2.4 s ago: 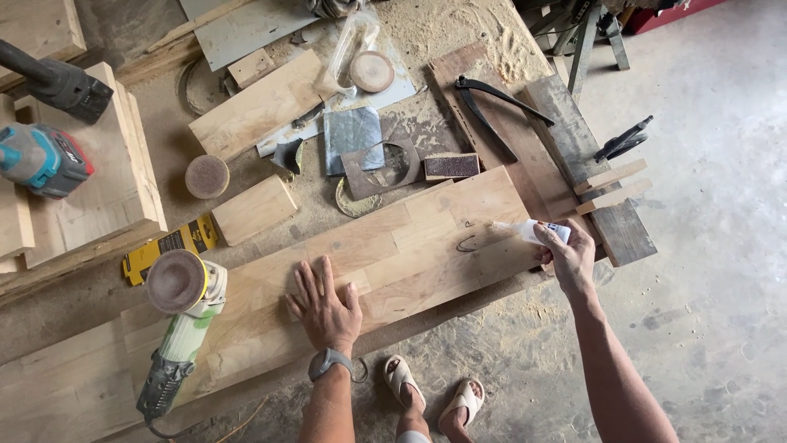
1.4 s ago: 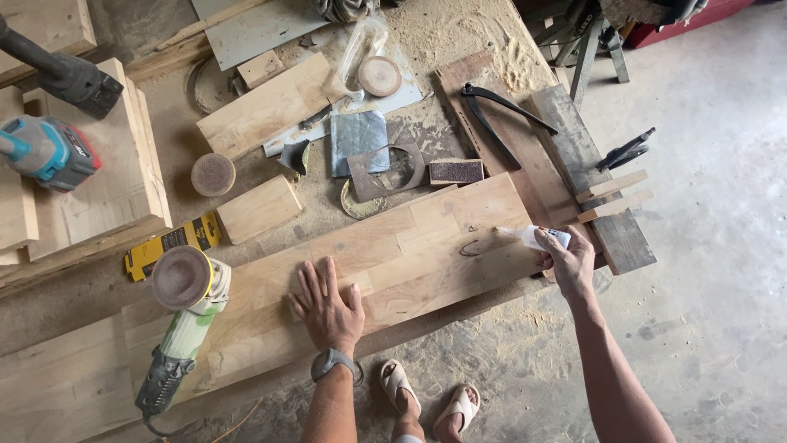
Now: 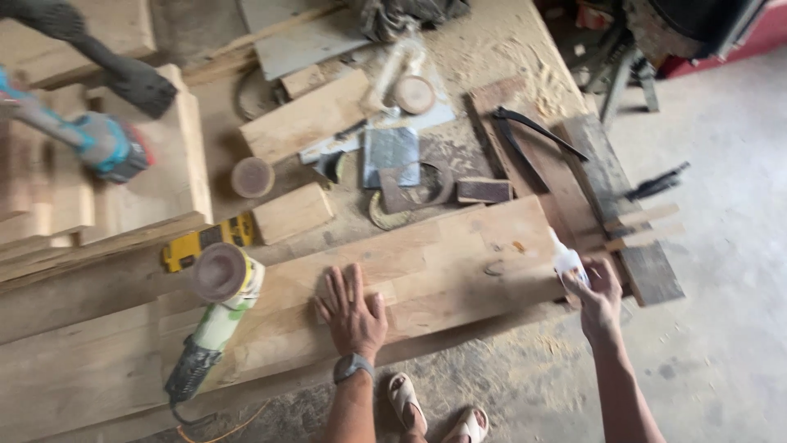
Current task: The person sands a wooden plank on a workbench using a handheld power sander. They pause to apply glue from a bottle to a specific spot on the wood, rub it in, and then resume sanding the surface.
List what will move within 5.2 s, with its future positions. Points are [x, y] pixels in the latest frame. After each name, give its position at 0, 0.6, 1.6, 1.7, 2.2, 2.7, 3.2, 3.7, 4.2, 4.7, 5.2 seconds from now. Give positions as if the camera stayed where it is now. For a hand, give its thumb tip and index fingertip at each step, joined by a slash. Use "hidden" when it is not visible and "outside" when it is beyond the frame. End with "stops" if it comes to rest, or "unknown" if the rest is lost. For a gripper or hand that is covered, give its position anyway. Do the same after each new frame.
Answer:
small white glue bottle: [568, 263] [354, 215] [349, 207] stops
left hand: [378, 293]/[354, 265] [372, 285]/[353, 270] [363, 287]/[349, 280] [363, 287]/[350, 279] [363, 281]/[347, 271] stops
right hand: [562, 272]/[576, 260] [351, 229]/[359, 204] [546, 114]/[544, 97] [545, 110]/[541, 103] [556, 135]/[566, 150] [526, 240]/[527, 240] [540, 242]/[541, 242] [521, 245]/[521, 245] [501, 248]/[499, 249] [504, 249]/[500, 248] [498, 263]/[499, 243]

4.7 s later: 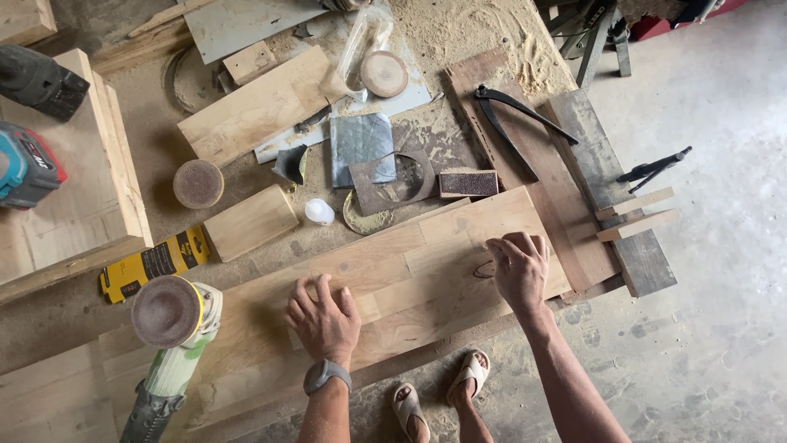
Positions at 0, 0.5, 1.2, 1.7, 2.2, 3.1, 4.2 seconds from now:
small white glue bottle: [318, 212] [318, 212] [318, 212] [318, 212] [318, 212] [532, 283] [532, 276]
right hand: [493, 245]/[489, 243] [488, 261]/[489, 239] [479, 262]/[488, 232] [455, 254]/[472, 222] [334, 247]/[358, 203] [529, 282]/[544, 274] [516, 268]/[529, 268]

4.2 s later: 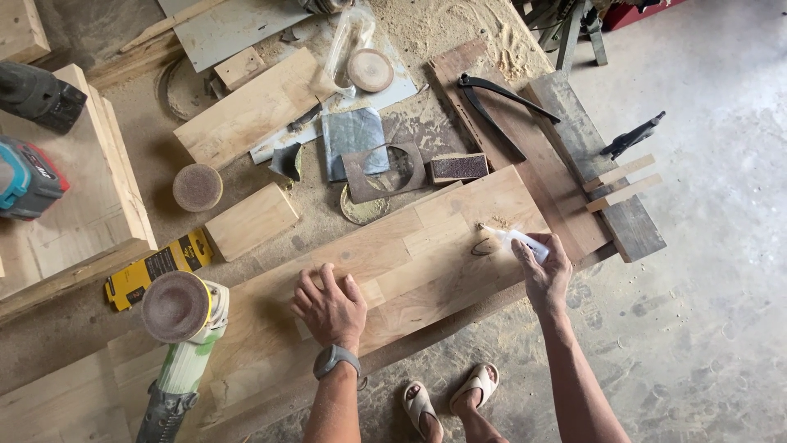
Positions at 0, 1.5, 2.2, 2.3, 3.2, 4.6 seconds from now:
small white glue bottle: [526, 246] [305, 205] [312, 208] stops
right hand: [511, 241]/[523, 240] [327, 229]/[318, 184] [523, 80]/[518, 80] [524, 80]/[521, 81] [488, 224]/[487, 225] [497, 229]/[498, 233]

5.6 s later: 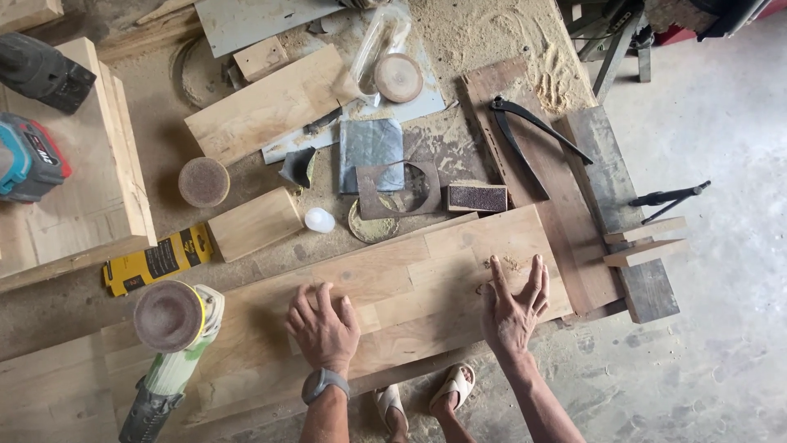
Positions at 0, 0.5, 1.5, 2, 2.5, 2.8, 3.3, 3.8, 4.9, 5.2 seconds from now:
green power sander with yellow disc: [172, 367] [172, 367] [172, 367] [172, 367] [172, 367] [172, 367] [178, 352] outside outside outside
left hand: [345, 300]/[329, 289] [344, 299]/[329, 287] [345, 299]/[328, 286] [347, 295]/[333, 282] [334, 312]/[328, 300] [219, 426]/[225, 416] [202, 388]/[167, 358] outside outside outside
right hand: [487, 284]/[491, 259] [483, 282]/[496, 253] [475, 282]/[488, 251] [478, 286]/[491, 252] [442, 318]/[452, 295] [379, 314]/[378, 312] [326, 414]/[326, 393] outside/[376, 419] [570, 421]/[560, 409] [543, 393]/[539, 387]

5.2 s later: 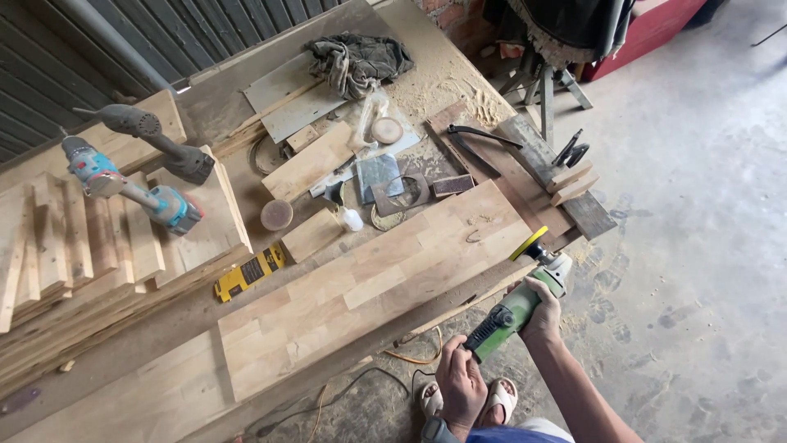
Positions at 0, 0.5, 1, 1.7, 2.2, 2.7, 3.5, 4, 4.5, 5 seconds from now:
green power sander with yellow disc: [518, 304] [521, 260] [517, 254] [516, 251] [523, 248] [476, 265] [507, 256] [498, 259] [541, 254] [539, 258]
left hand: [469, 355]/[473, 361] [349, 294]/[326, 276] [349, 293]/[325, 275] [349, 292]/[325, 274] [349, 292]/[326, 274] [349, 292]/[326, 274] [349, 292]/[326, 275] [343, 293]/[323, 279] stops
right hand: [527, 280]/[526, 282] [498, 250]/[523, 229] [496, 250]/[514, 224] [498, 247]/[511, 219] [506, 242]/[522, 217] [465, 267]/[469, 238] [491, 253]/[507, 226] [484, 258]/[498, 226] [520, 244]/[548, 223] [524, 251]/[547, 232]

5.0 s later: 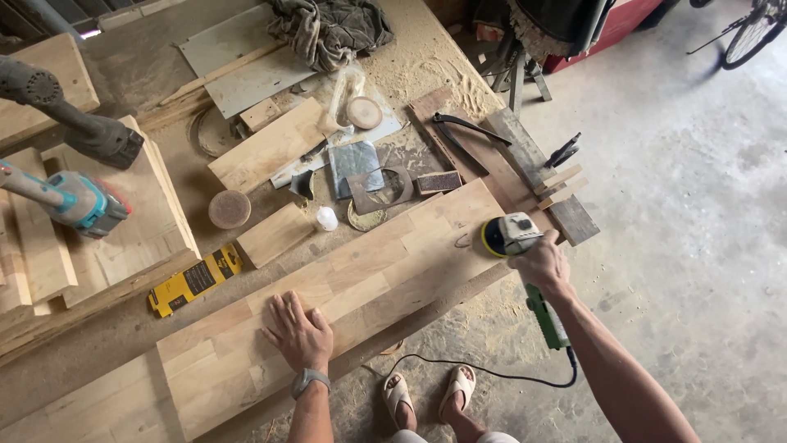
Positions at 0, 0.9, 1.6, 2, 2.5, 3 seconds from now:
green power sander with yellow disc: [531, 273] [493, 233] [515, 223] [484, 233] [496, 229] [545, 264]
right hand: [517, 266]/[540, 246] [475, 225]/[499, 201] [496, 214]/[522, 191] [472, 228]/[485, 201] [481, 223]/[500, 200] [525, 259]/[549, 235]

